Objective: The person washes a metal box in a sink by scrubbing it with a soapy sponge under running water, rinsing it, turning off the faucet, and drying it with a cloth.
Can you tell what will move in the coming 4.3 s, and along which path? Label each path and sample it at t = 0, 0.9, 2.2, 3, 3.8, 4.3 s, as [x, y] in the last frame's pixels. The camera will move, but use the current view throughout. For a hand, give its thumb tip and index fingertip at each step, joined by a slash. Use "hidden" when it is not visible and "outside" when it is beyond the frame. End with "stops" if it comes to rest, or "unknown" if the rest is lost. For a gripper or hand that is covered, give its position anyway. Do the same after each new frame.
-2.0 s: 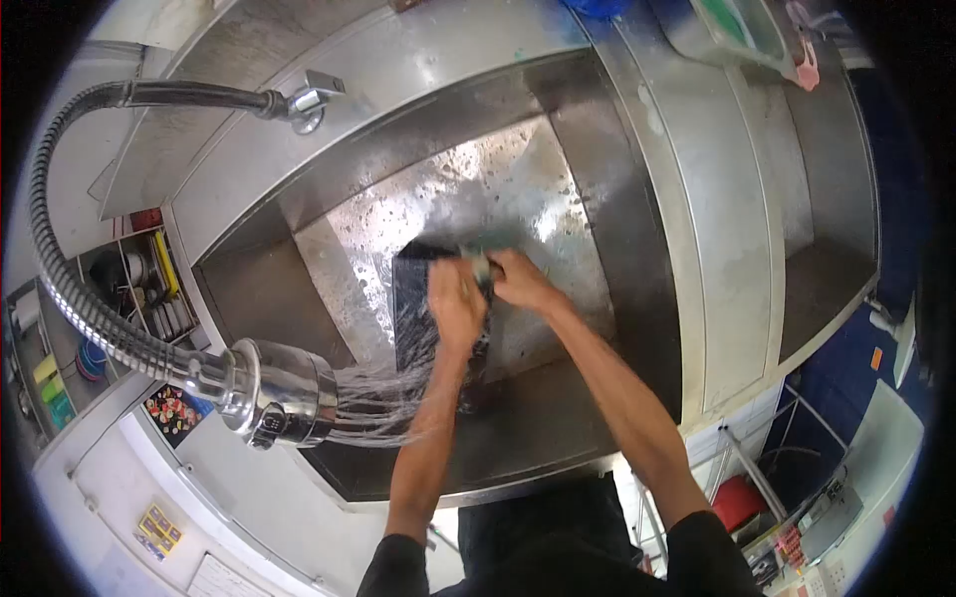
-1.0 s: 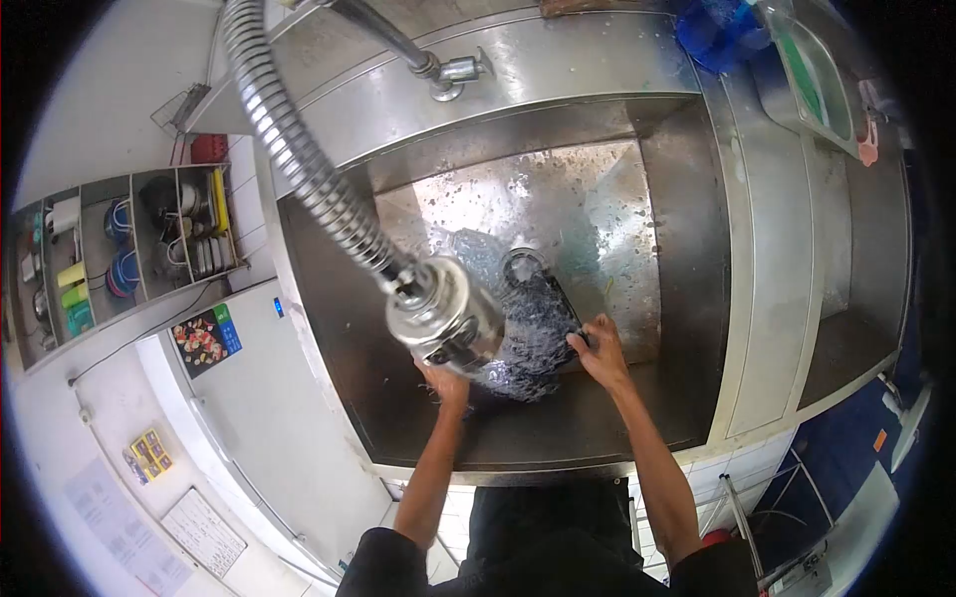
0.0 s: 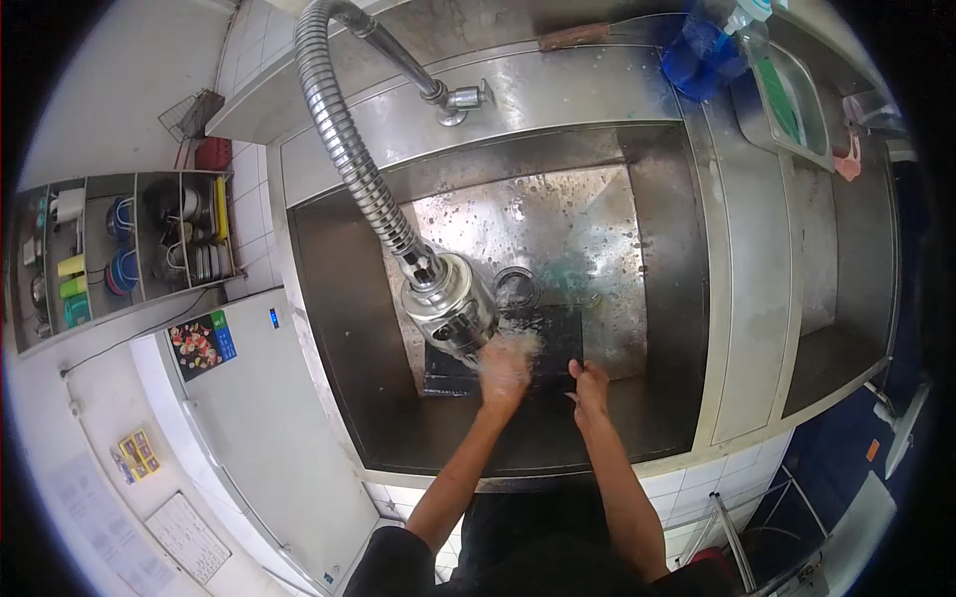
black metal box: [505, 352] [534, 347] [512, 327] [514, 344] stops
yellow and green sponge: [511, 348] [469, 365] [540, 328] [575, 327] [582, 306] [514, 321]
left hand: [519, 346]/[510, 343] [476, 356]/[470, 356] [545, 335]/[555, 328] [573, 326]/[567, 322] [581, 309]/[582, 302] [512, 327]/[505, 324]
right hand: [569, 364]/[576, 358] [596, 356]/[597, 359] [562, 349]/[564, 350] [574, 353]/[580, 355] stops

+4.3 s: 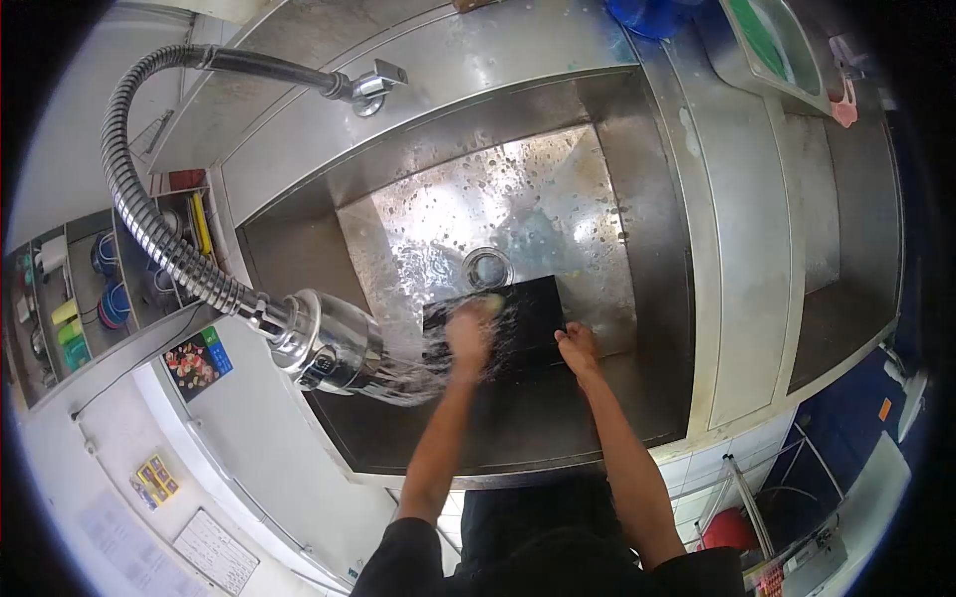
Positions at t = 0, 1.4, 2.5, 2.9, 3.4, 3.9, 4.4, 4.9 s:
black metal box: [496, 331] [481, 336] [478, 331] [495, 328] [499, 351] [508, 357] stops
yellow and green sponge: [487, 306] [522, 320] hidden hidden [443, 334] [506, 318] [548, 348] [453, 388]
left hand: [485, 313]/[478, 310] [508, 301]/[518, 310] [438, 337]/[455, 344] [479, 333]/[468, 321] [456, 336]/[446, 318] [510, 327]/[510, 310] [552, 369]/[561, 349] [458, 399]/[463, 386]
right hand: [558, 333]/[561, 333] [550, 288]/[541, 286] [529, 304]/[531, 300] [560, 362]/[557, 338] [528, 368]/[519, 340] [568, 348]/[571, 330] [568, 357]/[574, 345] [522, 373]/[520, 334]

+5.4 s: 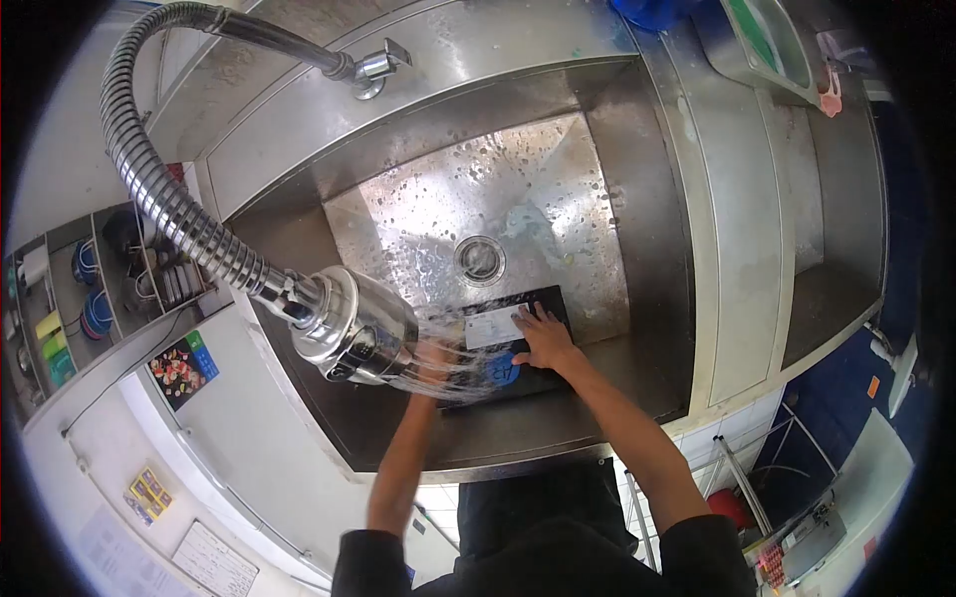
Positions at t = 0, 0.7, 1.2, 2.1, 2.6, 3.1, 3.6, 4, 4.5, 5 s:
black metal box: [500, 348] [497, 355] [497, 355] [504, 351] [472, 329] [466, 329] [455, 341] stops
yellow and green sponge: [466, 365] [496, 336] [482, 327] [452, 361] [462, 298] [501, 297] [484, 310] [464, 324] [425, 353] [410, 349]
left hand: [467, 344]/[467, 327] [508, 315]/[507, 320] [462, 309]/[465, 307] [474, 333]/[478, 343] [471, 299]/[467, 289] [507, 290]/[509, 283] [481, 287]/[475, 276] [476, 305]/[478, 301] [451, 315]/[458, 290] [430, 323]/[428, 313]
right hand: [515, 364]/[515, 316] [529, 315]/[488, 320] [532, 330]/[487, 333] [551, 321]/[531, 327] [532, 307]/[537, 308] [531, 282]/[530, 282] [482, 303]/[459, 288] [388, 93]/[399, 49] [377, 25]/[397, 41] [384, 60]/[392, 60]

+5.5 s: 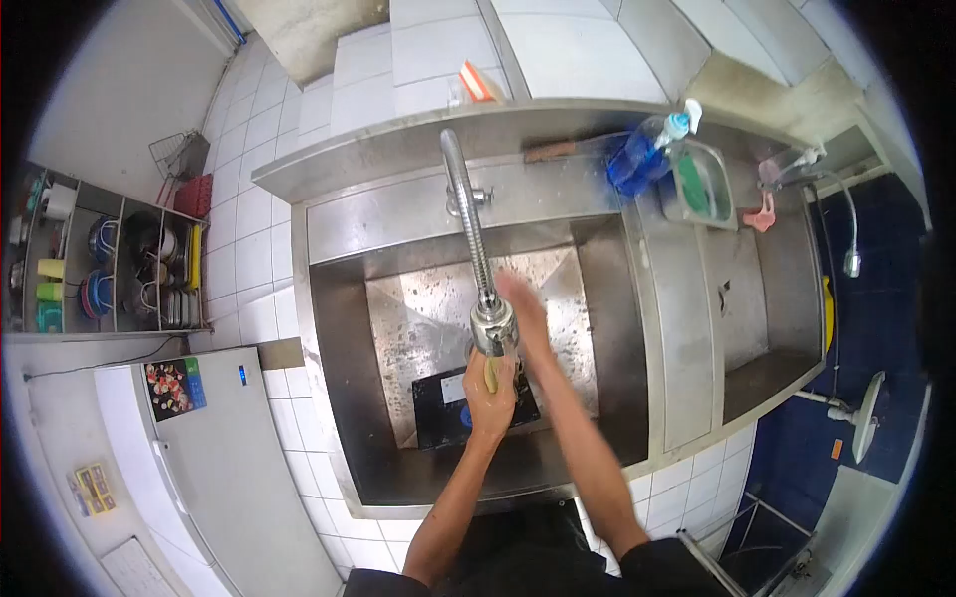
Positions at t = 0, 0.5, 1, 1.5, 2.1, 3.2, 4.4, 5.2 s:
black metal box: [469, 404] [469, 404] [469, 404] [469, 404] [474, 402] [587, 494] [474, 444] [544, 493]
yellow and green sponge: [490, 375] [493, 352] [525, 374] [473, 411] [407, 300] [423, 310] stops
left hand: [502, 355]/[504, 353] [495, 346]/[497, 345] [531, 347]/[527, 365] [465, 384]/[471, 408] [391, 282]/[390, 284] [466, 488]/[466, 479] [373, 461]/[373, 477] [439, 485]/[437, 491]
right hand: [508, 289]/[501, 278] [522, 368]/[498, 359] [498, 231]/[501, 204] [485, 182]/[489, 205] [530, 405]/[543, 409] [605, 474]/[616, 466] [580, 477]/[601, 459] [622, 517]/[635, 501]

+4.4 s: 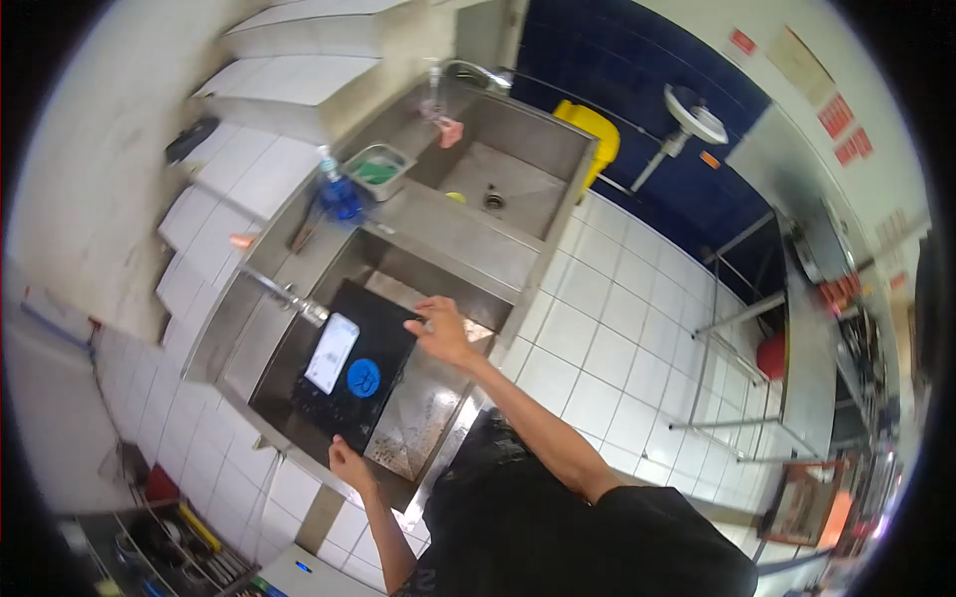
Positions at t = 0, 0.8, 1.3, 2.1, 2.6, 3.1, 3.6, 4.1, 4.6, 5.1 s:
black metal box: [356, 366] [442, 367] [500, 245] stops
yellow and dark gray cloth: hidden hidden [560, 302] [531, 299] [606, 285] [512, 215] [503, 215] [490, 279] [480, 265] [468, 253]
left hand: [337, 436]/[353, 452] [391, 425]/[402, 436] [470, 296]/[462, 307] [521, 312]/[509, 306] [600, 305]/[593, 305] [518, 237]/[487, 243] [537, 223]/[526, 219] [495, 283]/[488, 297] [484, 272]/[479, 281] [454, 230]/[447, 241]
right hand: [410, 325]/[421, 312] [485, 327]/[494, 317] [550, 254]/[552, 243] [591, 378]/[588, 383] [602, 297]/[590, 305] [568, 211]/[565, 205] [544, 201]/[536, 198] [554, 207]/[546, 204] [553, 210]/[543, 207] [557, 215]/[540, 207]

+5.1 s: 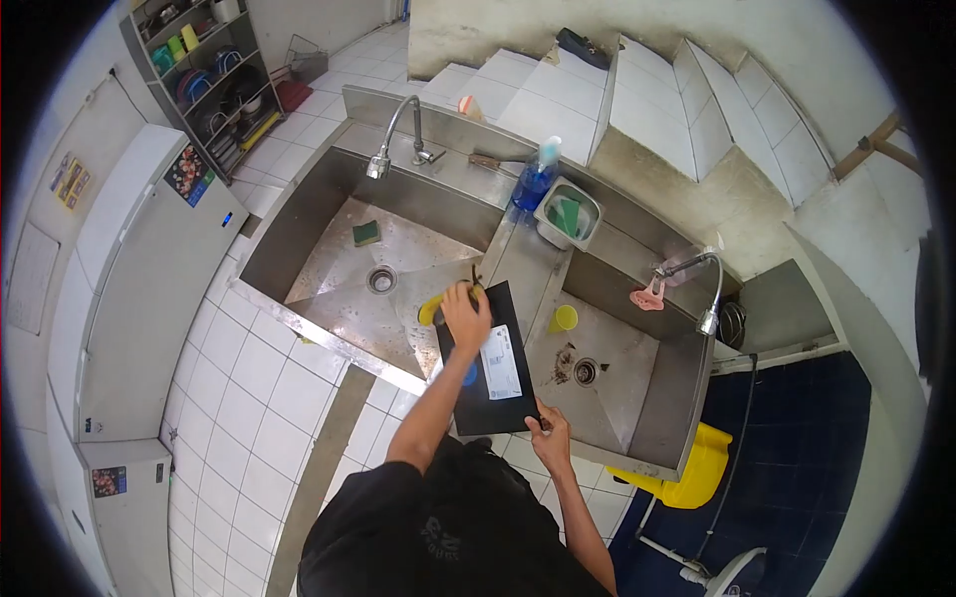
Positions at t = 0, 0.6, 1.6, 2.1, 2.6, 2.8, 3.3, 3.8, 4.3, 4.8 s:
yellow and dark gray cloth: [448, 303] [410, 288] [525, 365] [404, 315] [429, 311] [497, 299] [491, 331] [559, 371] [561, 373] [548, 441]
left hand: [483, 290]/[471, 286] [378, 260]/[399, 269] [529, 379]/[532, 362] [388, 299]/[388, 309] [435, 304]/[416, 310] [507, 297]/[494, 286] [471, 333]/[464, 322] [517, 368]/[533, 358] [521, 363]/[524, 353] [496, 405]/[504, 402]
right hand: [528, 420]/[536, 397] [545, 419]/[535, 396] [506, 435]/[510, 414] [517, 445]/[521, 428] [547, 384]/[544, 385] [534, 387]/[550, 389] [539, 388]/[560, 401] [534, 391]/[557, 397] [548, 392]/[576, 392] [572, 435]/[555, 435]

